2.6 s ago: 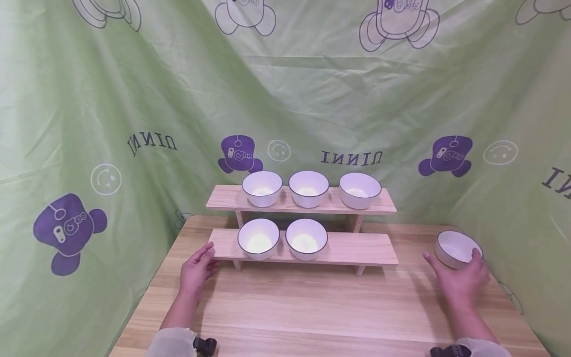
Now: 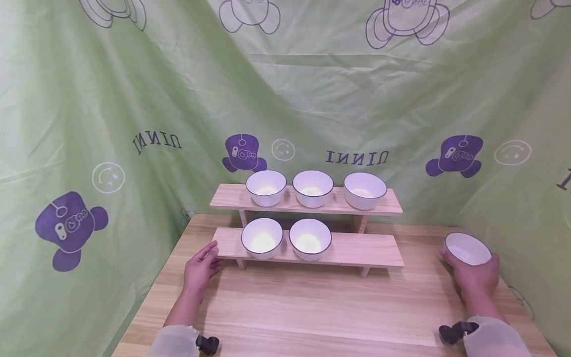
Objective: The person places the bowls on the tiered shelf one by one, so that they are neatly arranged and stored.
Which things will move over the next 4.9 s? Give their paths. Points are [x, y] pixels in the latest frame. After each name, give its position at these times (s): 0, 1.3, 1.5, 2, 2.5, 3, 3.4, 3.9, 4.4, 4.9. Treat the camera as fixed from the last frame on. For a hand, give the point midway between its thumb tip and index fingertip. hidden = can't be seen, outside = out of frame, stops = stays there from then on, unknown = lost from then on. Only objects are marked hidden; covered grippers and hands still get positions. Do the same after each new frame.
white bowl with dark rim: [467, 251] [458, 248] [454, 248] [448, 248] [442, 247] [435, 247] [427, 248] [415, 248] [402, 248] [389, 247]
right hand: [474, 253] [464, 250] [460, 249] [452, 248] [448, 249] [444, 251] [434, 251] [420, 251] [408, 250] [394, 249]

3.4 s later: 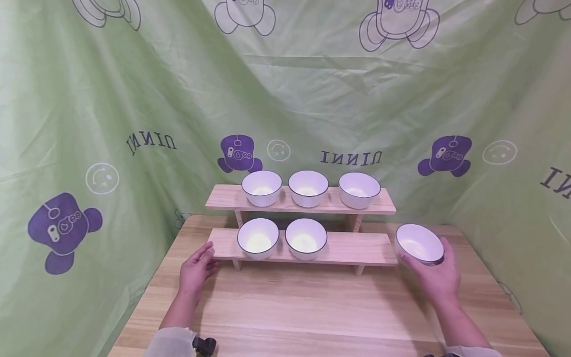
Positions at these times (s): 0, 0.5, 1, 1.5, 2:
white bowl with dark rim: [419, 245] [408, 246] [396, 246] [383, 245] [372, 242]
right hand: [426, 248] [413, 248] [401, 248] [388, 247] [377, 245]

